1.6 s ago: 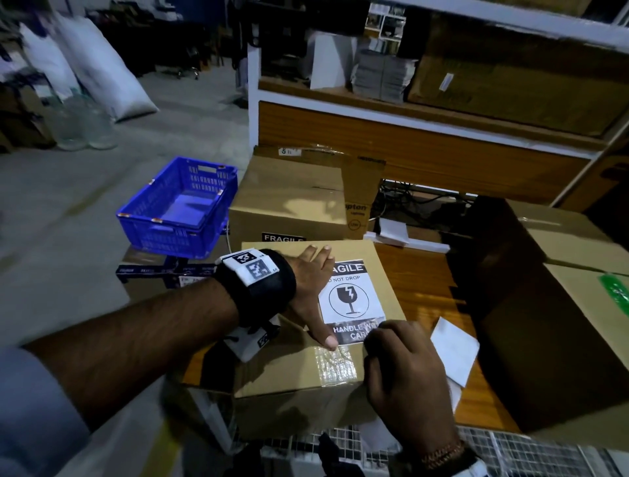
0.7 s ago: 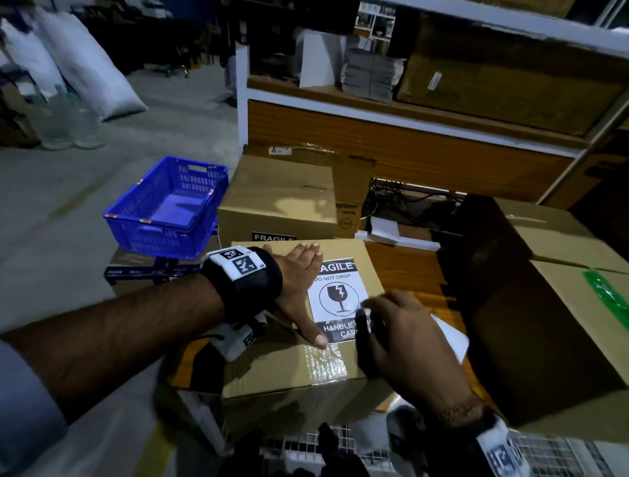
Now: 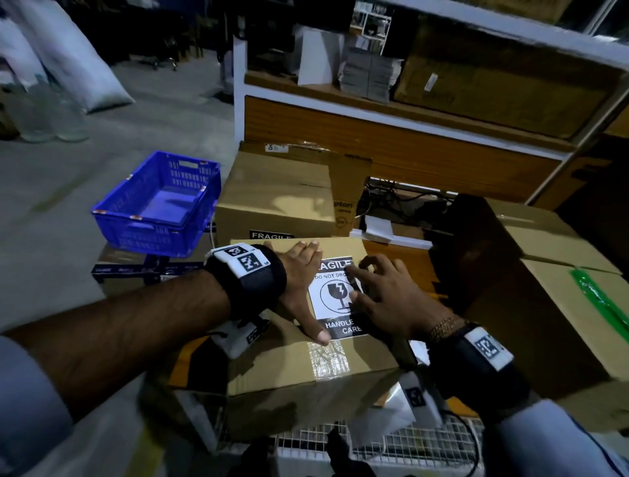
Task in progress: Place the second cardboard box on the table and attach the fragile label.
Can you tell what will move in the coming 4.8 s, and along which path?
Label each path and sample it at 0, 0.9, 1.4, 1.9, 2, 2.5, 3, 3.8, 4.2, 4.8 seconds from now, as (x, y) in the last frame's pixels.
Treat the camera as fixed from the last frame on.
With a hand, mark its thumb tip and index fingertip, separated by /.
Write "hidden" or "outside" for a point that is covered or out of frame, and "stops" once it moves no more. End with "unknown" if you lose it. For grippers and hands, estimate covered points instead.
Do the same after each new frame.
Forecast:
left hand: (324, 339)/(319, 246) (324, 339)/(321, 248) (327, 337)/(330, 244) (327, 332)/(322, 249) (324, 334)/(319, 246) (304, 329)/(327, 252) (312, 273)/(315, 240) (312, 264)/(315, 242) (321, 284)/(315, 242) (324, 280)/(315, 245)
right hand: (350, 289)/(346, 261) (353, 296)/(345, 248) (368, 323)/(349, 251) (373, 326)/(352, 258) (368, 320)/(353, 258) (348, 338)/(338, 298) (338, 347)/(323, 333) (312, 315)/(312, 296) (335, 369)/(318, 334) (320, 349)/(327, 306)

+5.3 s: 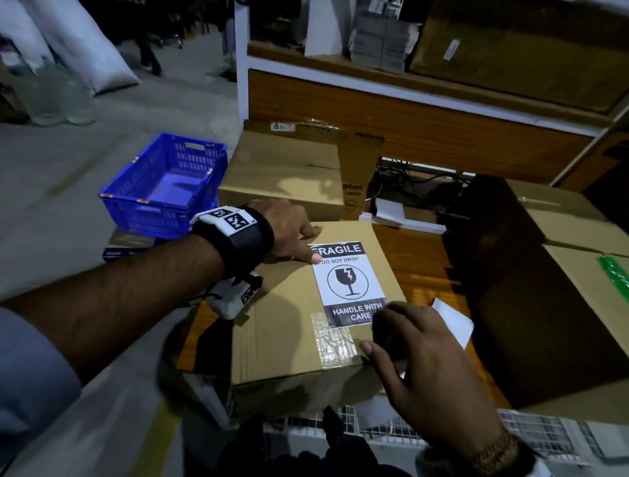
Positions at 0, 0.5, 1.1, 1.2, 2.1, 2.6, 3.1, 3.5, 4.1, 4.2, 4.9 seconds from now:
left hand: (326, 256)/(321, 231) (319, 240)/(321, 233) (318, 241)/(319, 222) (318, 241)/(317, 222) (318, 241)/(317, 221) (317, 238)/(317, 220) (315, 240)/(317, 221) (331, 263)/(312, 224) (332, 251)/(314, 225) (334, 266)/(313, 224) (334, 266)/(304, 230)
right hand: (366, 343)/(376, 324) (407, 334)/(394, 322) (371, 285)/(360, 259) (363, 282)/(355, 255) (353, 274)/(338, 249) (392, 359)/(368, 341) (364, 362)/(340, 347) (365, 361)/(348, 343) (361, 363)/(373, 313) (346, 370)/(360, 300) (316, 362)/(335, 316)

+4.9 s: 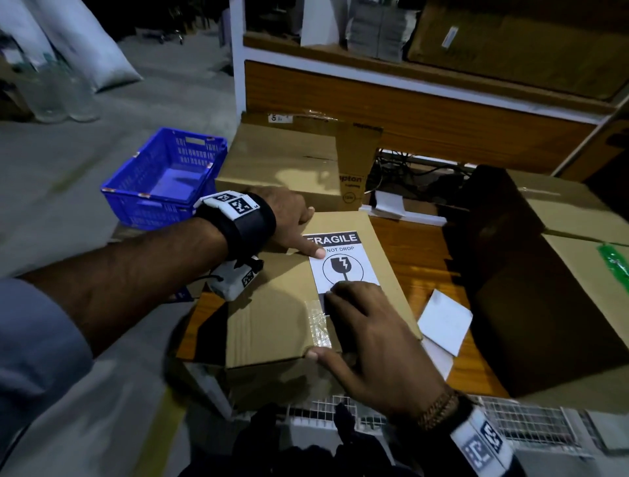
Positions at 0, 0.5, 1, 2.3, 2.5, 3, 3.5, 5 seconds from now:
cardboard box with clear tape and fragile label: (310, 305) (310, 305) (310, 305) (310, 305) (310, 305) (310, 305) (310, 305) (274, 303)
left hand: (329, 255)/(300, 221) (332, 272)/(305, 220) (322, 244)/(310, 214) (336, 262)/(319, 205) (333, 258)/(317, 203) (327, 284)/(318, 250) (330, 283)/(313, 244) (205, 338)/(159, 238)
right hand: (308, 346)/(329, 303) (301, 351)/(330, 290) (305, 353)/(327, 328) (317, 331)/(346, 298) (340, 332)/(362, 317) (361, 262)/(348, 250) (345, 260)/(341, 229) (311, 383)/(360, 287)

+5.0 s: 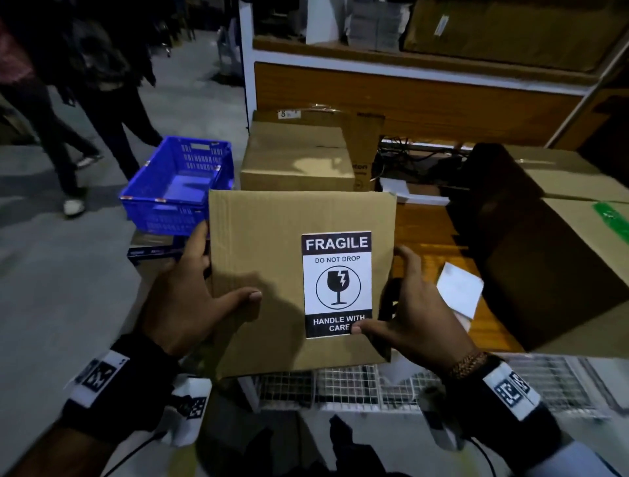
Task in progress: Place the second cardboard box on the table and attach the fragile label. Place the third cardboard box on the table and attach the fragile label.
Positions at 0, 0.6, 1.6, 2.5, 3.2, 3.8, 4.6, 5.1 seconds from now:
cardboard box with clear tape and fragile label: (303, 280) (302, 258) (298, 257) (267, 254) stops
cardboard box with green tape: (565, 275) (565, 275) (565, 275) (565, 275) (565, 275) (586, 277) stops
folded white strip of labels: (458, 298) (458, 298) (458, 298) (458, 298) (458, 298) (458, 298) (461, 296) (394, 260)
left hand: (263, 297)/(213, 216) (229, 320)/(218, 276) (226, 317)/(215, 298) (465, 296)/(468, 271) outside outside/(616, 252) (472, 332)/(458, 306) (414, 285)/(397, 265)
right hand: (355, 332)/(389, 247) (345, 322)/(366, 278) (344, 322)/(359, 279) (570, 347)/(559, 328) outside outside outside outside

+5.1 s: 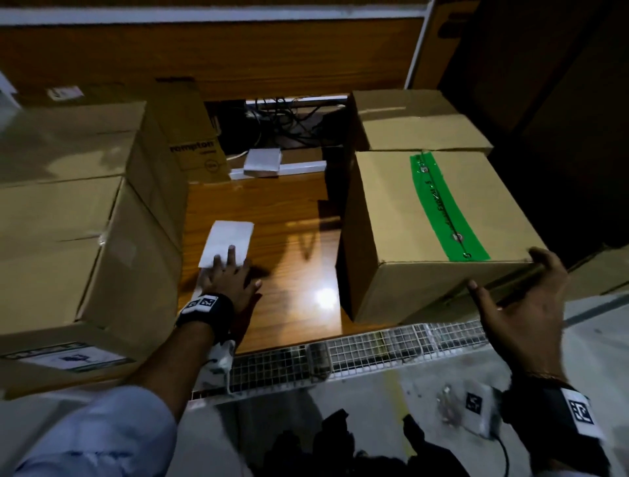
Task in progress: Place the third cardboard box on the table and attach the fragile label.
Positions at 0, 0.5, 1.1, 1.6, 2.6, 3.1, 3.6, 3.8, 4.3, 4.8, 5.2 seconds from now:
cardboard box with green tape: (434, 234) (429, 236) (365, 244) (321, 217) (279, 210) (243, 219) (245, 226) (286, 224) (343, 259) (345, 250) (338, 244)
folded white strip of labels: (222, 258) (212, 292) (212, 292) (212, 292) (212, 292) (212, 292) (212, 292) (212, 292) (212, 292) (219, 271) (218, 271)
left hand: (260, 278)/(247, 257) (382, 251)/(364, 220) (256, 223)/(244, 222) (315, 263)/(261, 233) (248, 301)/(188, 233) (133, 252)/(178, 241) (183, 254)/(176, 241) (235, 263)/(203, 237) (252, 256)/(265, 248) (226, 312)/(209, 297) (234, 323)/(218, 306)
right hand: (473, 284)/(532, 250) (468, 293)/(526, 257) (406, 312)/(425, 249) (401, 248)/(437, 205) (353, 302)/(386, 233) (325, 293)/(347, 221) (348, 269)/(372, 200) (376, 261)/(404, 202) (416, 246)/(431, 217) (417, 216)/(418, 212) (274, 288)/(279, 276)

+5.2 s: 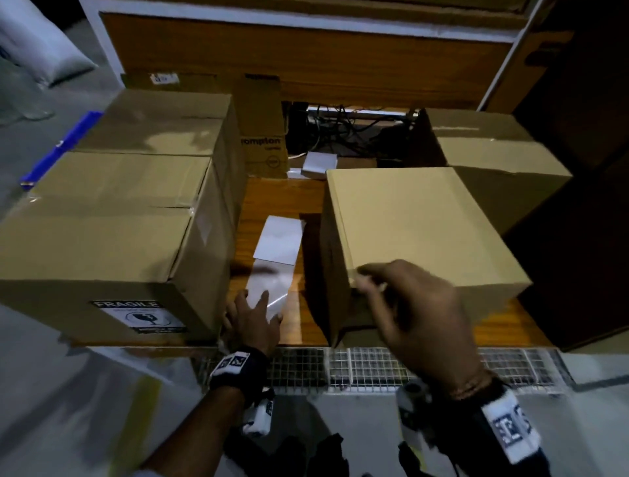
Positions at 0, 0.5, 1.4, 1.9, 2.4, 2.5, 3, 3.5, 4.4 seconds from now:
folded white strip of labels: (274, 261) (264, 281) (269, 292) (283, 291) (272, 265) (270, 262) (274, 259) (271, 259) (283, 275)
black and white fragile label: hidden hidden hidden (290, 296) (284, 292) (285, 290) (285, 283) (286, 284) (271, 238)
left hand: (281, 314)/(267, 295) (265, 314)/(261, 309) (272, 303)/(275, 282) (269, 285)/(268, 286) (253, 251)/(250, 231) (256, 265)/(261, 238) (288, 328)/(285, 292) (283, 318)/(280, 310) (257, 235)/(257, 238)
right hand: (365, 279)/(366, 269) (278, 313)/(279, 279) (290, 312)/(294, 301) (302, 315)/(311, 297) (303, 297)/(305, 290) (302, 308)/(302, 297) (302, 308)/(305, 291) (315, 340)/(307, 330) (300, 336)/(303, 323)

